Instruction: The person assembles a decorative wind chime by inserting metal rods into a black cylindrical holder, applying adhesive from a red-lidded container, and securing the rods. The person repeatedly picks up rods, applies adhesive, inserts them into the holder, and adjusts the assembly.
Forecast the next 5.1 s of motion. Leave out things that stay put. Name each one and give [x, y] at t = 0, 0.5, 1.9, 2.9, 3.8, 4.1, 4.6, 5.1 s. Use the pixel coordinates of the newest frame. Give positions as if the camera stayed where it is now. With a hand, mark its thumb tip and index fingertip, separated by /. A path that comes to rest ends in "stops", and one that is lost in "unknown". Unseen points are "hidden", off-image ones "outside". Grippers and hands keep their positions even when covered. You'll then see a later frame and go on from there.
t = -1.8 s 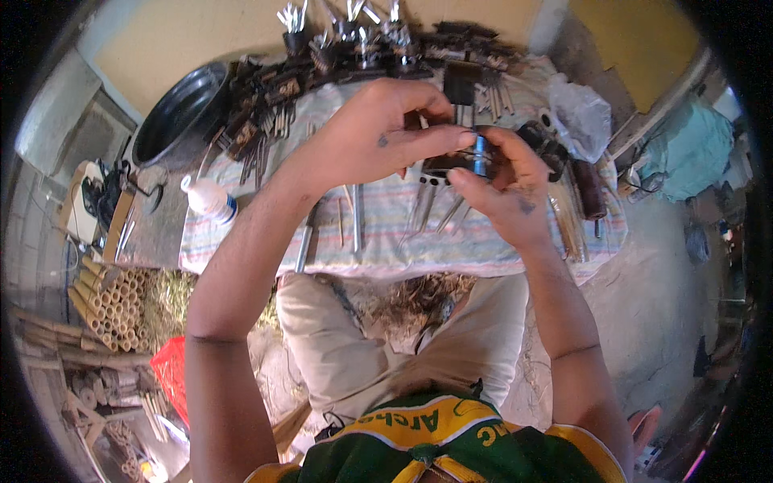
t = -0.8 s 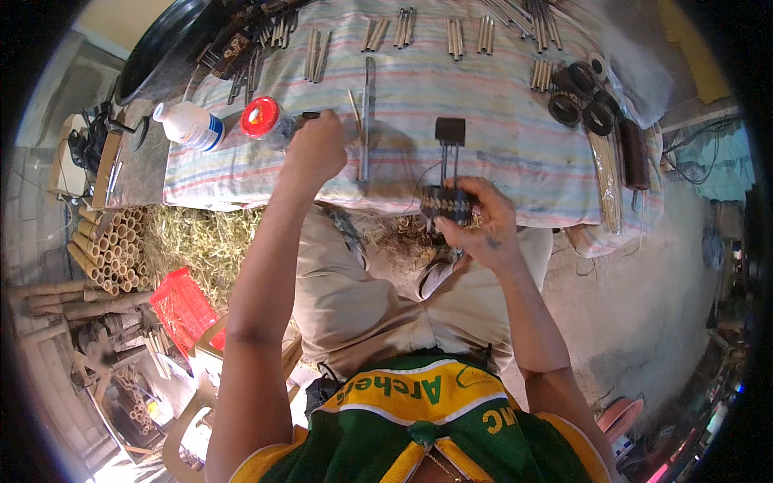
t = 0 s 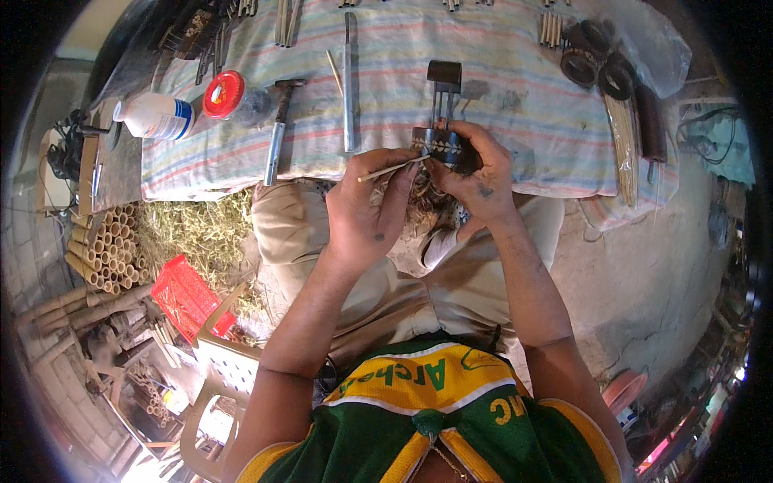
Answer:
thin brown wooden stick: [394, 168] [402, 175] [410, 170] [382, 152] [310, 99] [318, 102] [329, 108] [329, 108]
thin pale wooden stick: [335, 72] [335, 72] [335, 72] [335, 72] [335, 72] [335, 72] [317, 85] [297, 99]
left hand: [402, 170]/[394, 154] [416, 171]/[407, 158] [420, 170]/[416, 150] [399, 158]/[386, 145] [331, 120]/[320, 97] [329, 100]/[322, 93] [343, 77]/[326, 69] [312, 104]/[306, 94]

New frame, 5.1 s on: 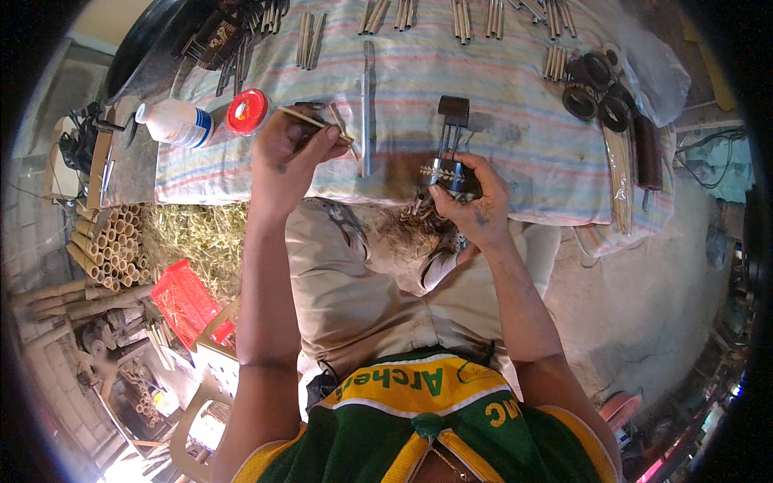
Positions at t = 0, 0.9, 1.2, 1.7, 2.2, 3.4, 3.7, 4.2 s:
thin pale wooden stick: [316, 123] [223, 133] [205, 120] [214, 114] [323, 150] [419, 185] hidden hidden
left hand: [330, 129]/[325, 118] [246, 127]/[239, 122] [223, 116]/[212, 112] [230, 114]/[220, 110] [352, 159]/[339, 143] [424, 192]/[423, 181] [429, 199]/[433, 180] [442, 210]/[447, 194]
right hand: [437, 188]/[453, 156] [445, 186]/[459, 157] [447, 185]/[460, 156] [448, 186]/[461, 155] [437, 189]/[454, 158] [428, 199]/[450, 161] [424, 204]/[446, 164] [429, 200]/[449, 160]

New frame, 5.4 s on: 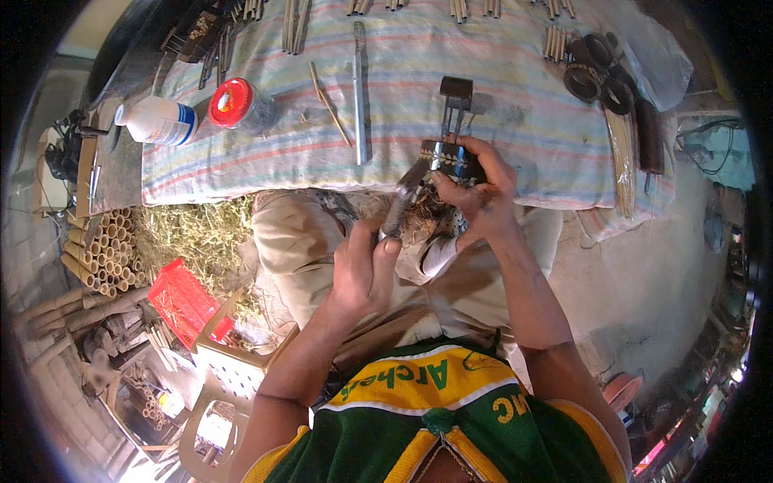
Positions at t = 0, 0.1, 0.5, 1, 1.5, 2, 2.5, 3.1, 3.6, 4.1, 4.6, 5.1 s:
black cylindrical wind chime with metal rods: [448, 152] [448, 152] [449, 151] [448, 153] [446, 154] [446, 150] [457, 152] [464, 154] [470, 155] [470, 158] [457, 158] [456, 164]
small hammer with metal handle: [401, 203] [413, 201] [408, 210] [417, 200] [313, 143] [282, 151] stops
left hand: [399, 233]/[388, 225] [403, 233]/[391, 222] [398, 239]/[391, 222] [405, 232]/[396, 221] [323, 175]/[318, 183] [387, 175]/[380, 151] [430, 173]/[427, 160] [442, 176]/[438, 168] [454, 166]/[456, 154] [469, 160]/[469, 152] [400, 105]/[395, 94] [374, 90]/[369, 73]
right hand: [433, 181]/[455, 140] [434, 182]/[454, 140] [441, 176]/[455, 141] [436, 181]/[455, 142] [434, 177]/[454, 140] [448, 178]/[466, 135] [460, 178]/[473, 145] [477, 177]/[476, 166] [478, 165]/[479, 149] [491, 175]/[484, 159] [478, 171]/[474, 157] [474, 171]/[471, 153]

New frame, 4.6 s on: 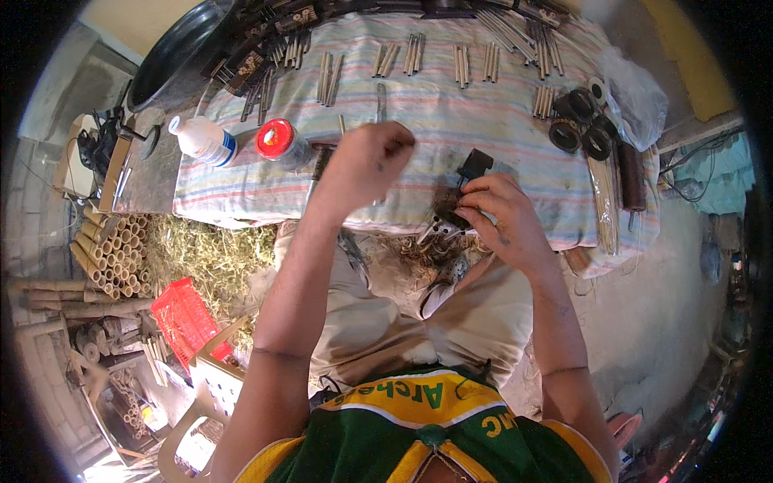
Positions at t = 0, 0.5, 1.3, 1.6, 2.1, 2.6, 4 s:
long knife with silver handle: [380, 111] [388, 140] [385, 182] [397, 202] [383, 128] [397, 125] hidden
thin black string: hidden hidden hidden hidden hidden [500, 95] [542, 174]
left hand: [410, 158]/[407, 148] [390, 143]/[387, 129] [433, 206]/[439, 195] [395, 205]/[404, 198] [397, 140]/[396, 122] [400, 141]/[405, 149] [499, 121]/[488, 100]
right hand: [471, 214]/[468, 202] [468, 213]/[466, 199] [470, 212]/[464, 197] [470, 205]/[467, 195] [468, 190]/[468, 179] [609, 74]/[606, 66] [579, 205]/[577, 212]

